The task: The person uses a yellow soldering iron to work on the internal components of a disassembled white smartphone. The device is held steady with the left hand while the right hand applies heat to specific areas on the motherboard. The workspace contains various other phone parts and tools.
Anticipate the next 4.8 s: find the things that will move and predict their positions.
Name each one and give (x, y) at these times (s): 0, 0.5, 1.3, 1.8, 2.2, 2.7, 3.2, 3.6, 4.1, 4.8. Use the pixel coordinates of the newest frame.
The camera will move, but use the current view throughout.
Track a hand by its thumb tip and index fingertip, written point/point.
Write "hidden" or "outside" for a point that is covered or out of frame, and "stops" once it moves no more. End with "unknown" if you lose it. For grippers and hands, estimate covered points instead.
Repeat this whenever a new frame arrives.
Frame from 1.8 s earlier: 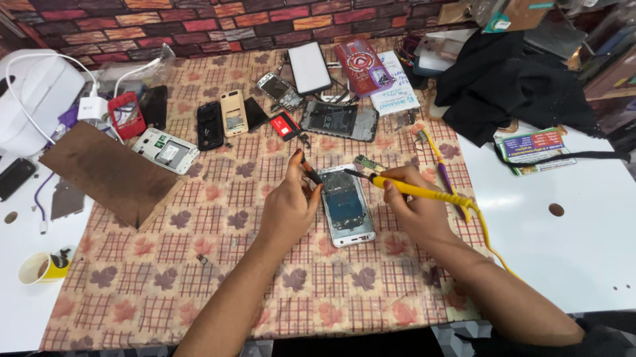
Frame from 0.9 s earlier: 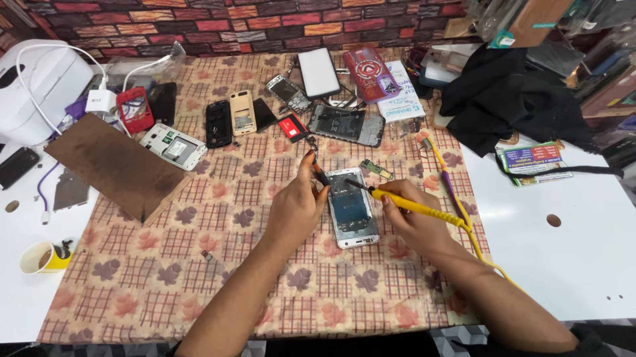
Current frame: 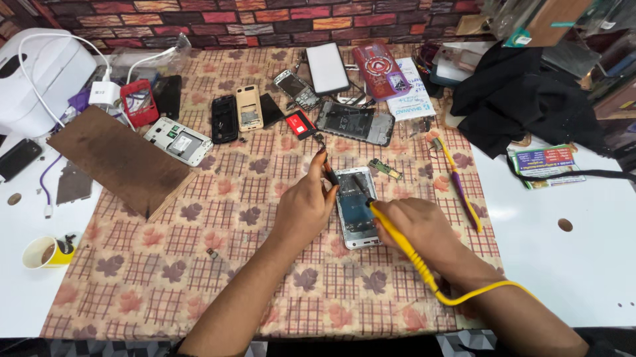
yellow soldering iron: (394, 233) (409, 218) (412, 208) (396, 233) (400, 234) (407, 211) (397, 230) (385, 243) (400, 219) (384, 244)
right hand: (377, 220)/(378, 206) (385, 209)/(384, 199) (390, 202)/(388, 190) (384, 229)/(374, 211) (386, 229)/(375, 212) (385, 206)/(384, 195) (377, 220)/(372, 206) (367, 233)/(364, 216) (380, 215)/(375, 198) (370, 236)/(366, 216)

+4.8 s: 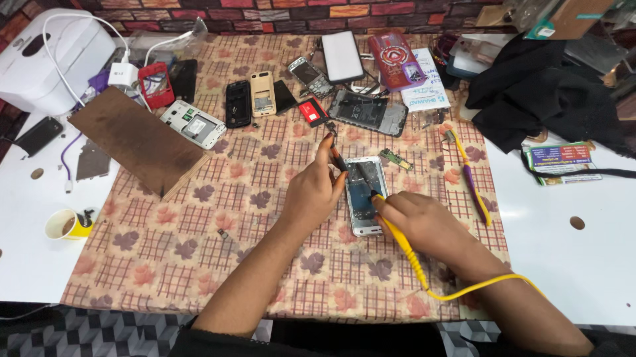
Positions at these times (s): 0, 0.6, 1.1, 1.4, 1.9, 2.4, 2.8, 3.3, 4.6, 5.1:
yellow soldering iron: (395, 231) (429, 190) (425, 189) (421, 193) (419, 199) (439, 178) (431, 183) stops
right hand: (381, 222)/(378, 203) (408, 184)/(407, 175) (405, 186)/(403, 177) (403, 190)/(402, 180) (399, 194)/(399, 184) (422, 170)/(414, 167) (413, 177)/(406, 173) (412, 173)/(404, 170) (412, 173)/(401, 172) (408, 176)/(399, 175)

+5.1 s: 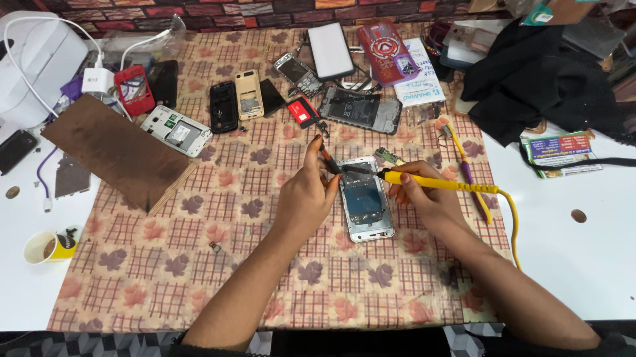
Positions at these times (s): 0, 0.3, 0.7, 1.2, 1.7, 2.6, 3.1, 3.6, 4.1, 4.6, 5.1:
yellow soldering iron: (421, 181) (423, 178) (428, 175) (426, 178) (425, 179) (422, 183) (423, 181) (428, 177) (421, 190) (415, 202) (428, 184)
right hand: (403, 175)/(393, 174) (405, 171)/(394, 174) (413, 168)/(401, 169) (411, 172)/(398, 174) (408, 173)/(398, 174) (403, 177)/(395, 176) (403, 175)/(394, 173) (413, 171)/(402, 174) (402, 185)/(397, 181) (396, 195)/(395, 185) (410, 179)/(401, 177)

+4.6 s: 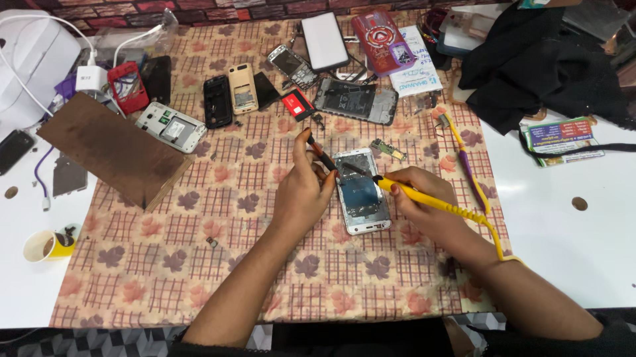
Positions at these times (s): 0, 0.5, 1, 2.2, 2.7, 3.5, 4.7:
yellow soldering iron: (412, 194) (425, 176) (421, 185) (425, 177) (419, 187) (424, 181) (423, 187)
right hand: (393, 188)/(391, 178) (406, 172)/(398, 169) (400, 179)/(395, 177) (406, 171)/(397, 173) (400, 180)/(394, 181) (404, 175)/(396, 177) (404, 181)/(399, 180)

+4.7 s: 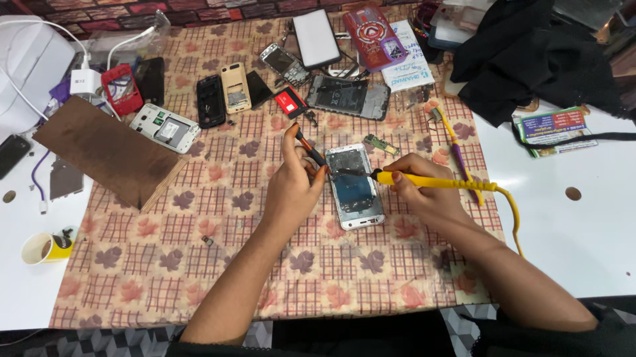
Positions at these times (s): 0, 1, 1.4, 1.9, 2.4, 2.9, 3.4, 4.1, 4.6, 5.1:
yellow soldering iron: (415, 180) (416, 177) (428, 164) (426, 166) (425, 168) (425, 168) (425, 166) (431, 159) (428, 163) (425, 163)
right hand: (395, 175)/(392, 174) (398, 171)/(392, 176) (411, 158)/(402, 164) (409, 160)/(401, 165) (405, 163)/(398, 168) (406, 163)/(399, 168) (406, 160)/(400, 167) (414, 153)/(405, 161) (407, 156)/(400, 163) (406, 158)/(398, 163)

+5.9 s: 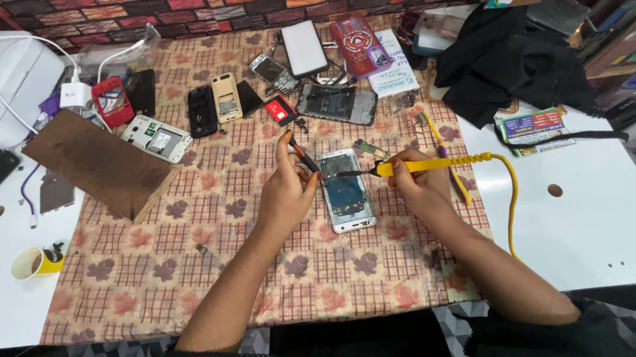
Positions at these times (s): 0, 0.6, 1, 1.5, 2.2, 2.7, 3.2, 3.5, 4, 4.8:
yellow soldering iron: (414, 167) (416, 168) (417, 170) (413, 177) (424, 162) (418, 172) (414, 176) (410, 179) (400, 202) (409, 175)
right hand: (396, 162)/(388, 167) (397, 160)/(389, 165) (397, 162)/(391, 167) (390, 170)/(387, 171) (405, 155)/(397, 163) (397, 165)/(392, 169) (394, 167)/(391, 168) (390, 171)/(388, 169) (376, 187)/(379, 181) (388, 168)/(386, 160)

